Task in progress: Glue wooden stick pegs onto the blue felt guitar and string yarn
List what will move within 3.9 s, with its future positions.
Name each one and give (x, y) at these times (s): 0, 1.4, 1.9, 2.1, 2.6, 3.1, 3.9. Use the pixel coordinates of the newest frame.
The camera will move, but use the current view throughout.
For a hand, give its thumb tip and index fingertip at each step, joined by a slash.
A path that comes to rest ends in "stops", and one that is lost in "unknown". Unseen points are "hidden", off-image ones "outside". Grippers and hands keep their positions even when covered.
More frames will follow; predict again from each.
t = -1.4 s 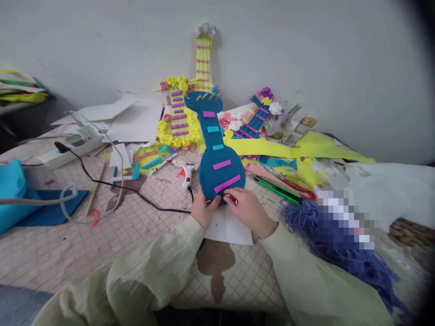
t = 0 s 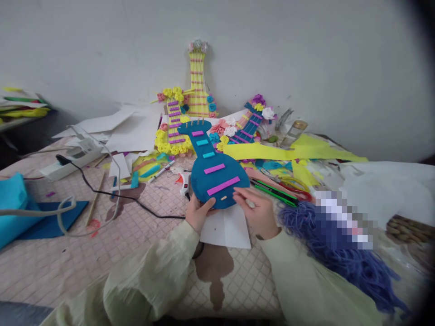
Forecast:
blue felt guitar: (213, 167) (24, 103) (191, 130) (198, 148) (198, 152) (201, 157) (198, 156)
white hot glue gun: (185, 182) (201, 165) (315, 169) (288, 187) (291, 202) (258, 214) (256, 222)
left hand: (216, 197)/(206, 185) (83, 186)/(71, 171) (196, 167)/(186, 151) (201, 174)/(192, 162) (200, 178)/(191, 168) (206, 185)/(197, 172) (212, 191)/(199, 173)
right hand: (239, 196)/(234, 192) (191, 165)/(192, 169) (288, 185)/(281, 192) (279, 201)/(271, 209) (277, 211)/(267, 212) (247, 221)/(245, 218) (244, 223)/(245, 219)

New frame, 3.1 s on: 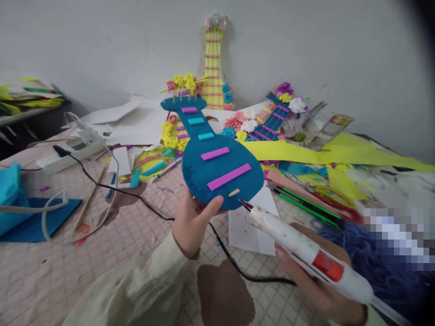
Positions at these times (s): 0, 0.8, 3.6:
blue felt guitar: (215, 156) (212, 154) (249, 201)
white hot glue gun: (307, 254) (300, 264) (297, 256)
left hand: (222, 195)/(208, 174) (229, 205)/(211, 178) (224, 211)/(229, 203)
right hand: (280, 254)/(279, 251) (275, 256)/(276, 250) (289, 284)/(281, 252)

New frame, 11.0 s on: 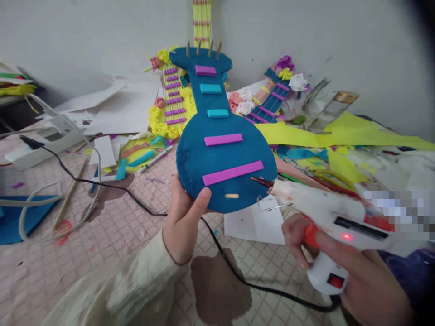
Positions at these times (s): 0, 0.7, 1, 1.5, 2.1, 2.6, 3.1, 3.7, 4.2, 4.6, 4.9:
blue felt guitar: (220, 137) (172, 104) (159, 87) (197, 98) (299, 167) (375, 195) (375, 196) (264, 186) (245, 195) (239, 203) (256, 210)
white hot glue gun: (328, 220) (349, 220) (255, 209) (236, 212) (203, 203) (220, 190) (217, 184) (160, 162) (158, 172) (130, 181) (130, 181)
left hand: (208, 187)/(196, 164) (161, 156)/(153, 140) (149, 155)/(142, 135) (177, 164)/(165, 135) (276, 230)/(245, 182) (245, 203)/(221, 211) (229, 199)/(219, 202) (162, 181)/(161, 189) (155, 192)/(156, 199) (136, 211)/(136, 206) (173, 237)/(181, 216)
right hand: (316, 229)/(300, 242) (293, 201)/(289, 211) (238, 185)/(236, 191) (232, 186)/(250, 203) (335, 264)/(310, 253) (410, 270)/(400, 257) (425, 282)/(408, 263) (295, 243)/(289, 237) (266, 252)/(261, 249) (264, 262)/(261, 263) (292, 289)/(280, 288)

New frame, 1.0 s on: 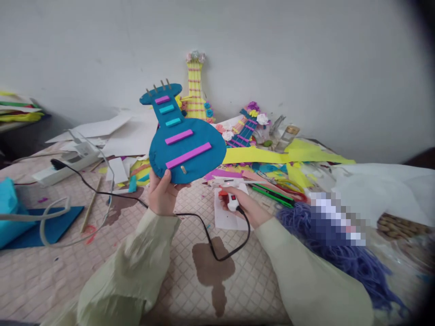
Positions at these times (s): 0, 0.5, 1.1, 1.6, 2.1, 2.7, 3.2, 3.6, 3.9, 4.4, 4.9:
blue felt guitar: (180, 138) (198, 141) (250, 175) (291, 189) (290, 189) (238, 188) (227, 196) (224, 201) (232, 202) (229, 197) (226, 197)
white hot glue gun: (230, 198) (220, 200) (202, 197) (211, 194) (209, 191) (166, 177) (165, 185) (146, 191) stops
left hand: (173, 171)/(168, 160) (187, 175)/(178, 159) (238, 205)/(225, 186) (228, 201)/(212, 210) (218, 201)/(211, 205) (168, 191)/(167, 197) (163, 200)/(163, 205) (155, 210)/(151, 209) (185, 216)/(187, 209) (197, 209)/(198, 201) (203, 209)/(202, 202)
right hand: (223, 189)/(222, 194) (219, 191)/(231, 201) (267, 220)/(260, 221) (306, 224)/(306, 221) (311, 228)/(309, 223) (255, 220)/(255, 220) (241, 229)/(239, 231) (240, 235)/(239, 238) (252, 241)/(247, 245) (245, 233)/(244, 235) (250, 237)/(243, 244)

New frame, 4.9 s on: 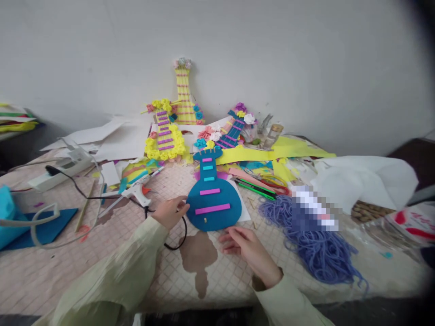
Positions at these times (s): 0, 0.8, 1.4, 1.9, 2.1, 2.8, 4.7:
blue felt guitar: (211, 193) (206, 182) (203, 176) (204, 162) (200, 164) (198, 163) (204, 182)
red and yellow scissors: (273, 186) (273, 186) (273, 186) (273, 186) (272, 185) (269, 185) (267, 290)
green utility knife: (257, 188) (257, 188) (271, 175) (290, 174) (271, 184) (245, 191) (245, 191)
left hand: (189, 205)/(189, 199) (188, 194)/(186, 190) (186, 190)/(186, 186) (189, 177)/(188, 176) (186, 179)/(184, 178) (183, 180)/(181, 178) (241, 267)/(254, 245)
right hand: (229, 227)/(224, 234) (265, 191)/(262, 190) (272, 182)/(275, 177) (294, 178)/(298, 176) (281, 188)/(285, 186) (274, 187)/(272, 187) unknown

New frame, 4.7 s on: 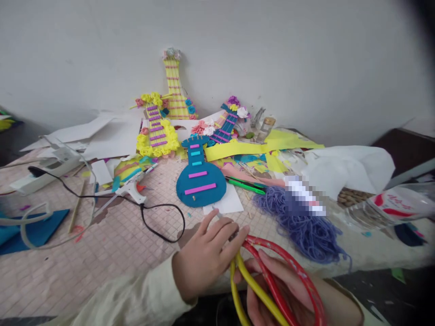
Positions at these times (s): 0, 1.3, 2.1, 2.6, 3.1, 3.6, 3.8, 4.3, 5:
red and yellow scissors: (262, 272) (268, 190) (248, 180) (236, 183) (231, 182) (228, 183) (227, 183) stops
left hand: (237, 253)/(249, 232) (190, 178)/(191, 176) (189, 188)/(187, 175) (195, 190)/(188, 175) stops

